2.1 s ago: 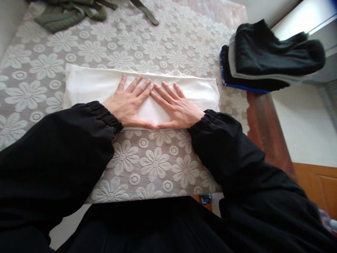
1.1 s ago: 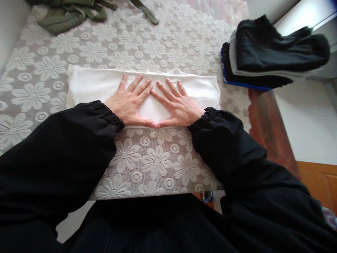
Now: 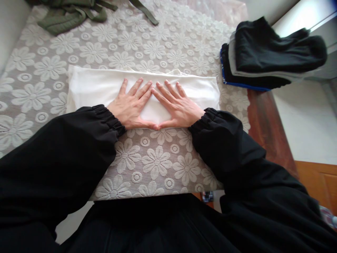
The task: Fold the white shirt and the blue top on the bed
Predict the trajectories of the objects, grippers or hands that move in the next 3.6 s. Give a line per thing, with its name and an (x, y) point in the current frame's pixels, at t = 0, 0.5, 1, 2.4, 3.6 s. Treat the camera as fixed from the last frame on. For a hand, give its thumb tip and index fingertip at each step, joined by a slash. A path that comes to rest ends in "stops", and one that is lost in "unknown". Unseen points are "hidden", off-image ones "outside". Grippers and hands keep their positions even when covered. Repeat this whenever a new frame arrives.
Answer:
left hand: (161, 125)/(156, 85) (161, 125)/(156, 84) (161, 125)/(156, 85) (143, 97)/(134, 69) unknown
right hand: (157, 128)/(151, 90) (157, 126)/(153, 87) (157, 126)/(152, 89) (166, 104)/(168, 78) (181, 92)/(189, 73)

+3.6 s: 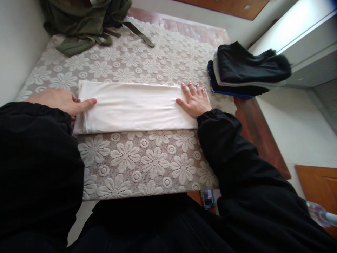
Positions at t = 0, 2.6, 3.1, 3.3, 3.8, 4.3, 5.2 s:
white shirt: (141, 107) hidden (126, 106) (128, 105) (171, 106) (173, 108) (167, 109)
right hand: (175, 100)/(182, 85) (173, 100)/(177, 85) (169, 87)/(152, 97) (174, 84)/(154, 95) (193, 88)/(178, 90) (189, 103)/(191, 88) (179, 98)/(178, 101)

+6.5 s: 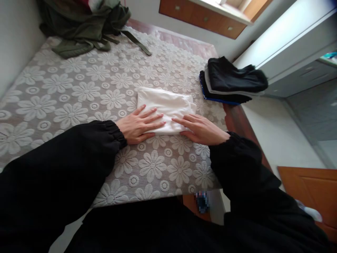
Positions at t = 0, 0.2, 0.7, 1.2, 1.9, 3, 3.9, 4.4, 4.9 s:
left hand: (153, 134)/(165, 124) (153, 134)/(165, 124) (152, 134)/(165, 124) (152, 133)/(165, 125) (141, 135)/(166, 127) stops
right hand: (181, 132)/(170, 122) (188, 130)/(176, 124) (194, 129)/(181, 124) (194, 130)/(182, 123) (197, 127)/(186, 123) (194, 126)/(189, 110) (190, 116)/(190, 98) (190, 122)/(190, 99) (188, 124)/(191, 98)

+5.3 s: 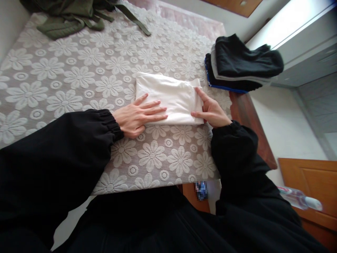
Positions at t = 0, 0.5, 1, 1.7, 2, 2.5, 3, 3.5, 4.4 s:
left hand: (142, 127)/(168, 118) (164, 113)/(167, 110) (167, 111)/(167, 94) (168, 103)/(162, 87) (166, 102)/(157, 81) (165, 99)/(154, 83) (167, 102)/(160, 83) (165, 103)/(159, 82) (161, 101)/(154, 85)
right hand: (189, 115)/(194, 87) (175, 103)/(165, 91) (166, 103)/(167, 87) (165, 105)/(167, 87) (164, 105)/(167, 87) (165, 103)/(167, 87) (165, 103)/(167, 87) (166, 103)/(168, 84) (185, 104)/(190, 87)

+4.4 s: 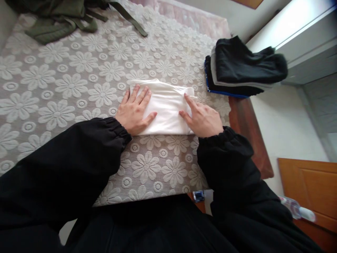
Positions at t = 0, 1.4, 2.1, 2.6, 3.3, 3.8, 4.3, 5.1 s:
white shirt: (162, 108) (162, 108) (164, 108) (165, 108) (164, 108) (164, 108) (208, 72) (257, 57)
left hand: (156, 111)/(150, 92) (158, 114)/(158, 95) (161, 122)/(165, 107) (162, 121)/(165, 106) (161, 121)/(164, 106) (161, 122)/(164, 105) (149, 102)/(152, 91) (152, 112)/(156, 106)
right hand: (181, 112)/(187, 94) (180, 110)/(193, 112) (181, 110)/(193, 89) (183, 112)/(190, 83) (184, 117)/(179, 99) (183, 120)/(182, 93) (220, 81)/(208, 35) (289, 45)/(281, 33)

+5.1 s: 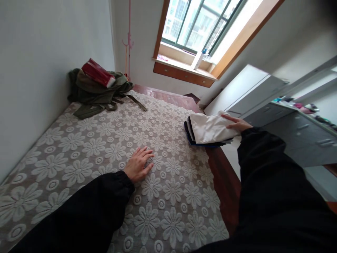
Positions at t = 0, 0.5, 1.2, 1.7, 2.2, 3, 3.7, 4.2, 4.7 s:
white shirt: (212, 129) (212, 106) (209, 125) stops
right hand: (224, 126)/(219, 119) (226, 103)/(223, 89) (222, 126)/(219, 121) (210, 119)/(210, 110) (192, 119)/(196, 113) unknown

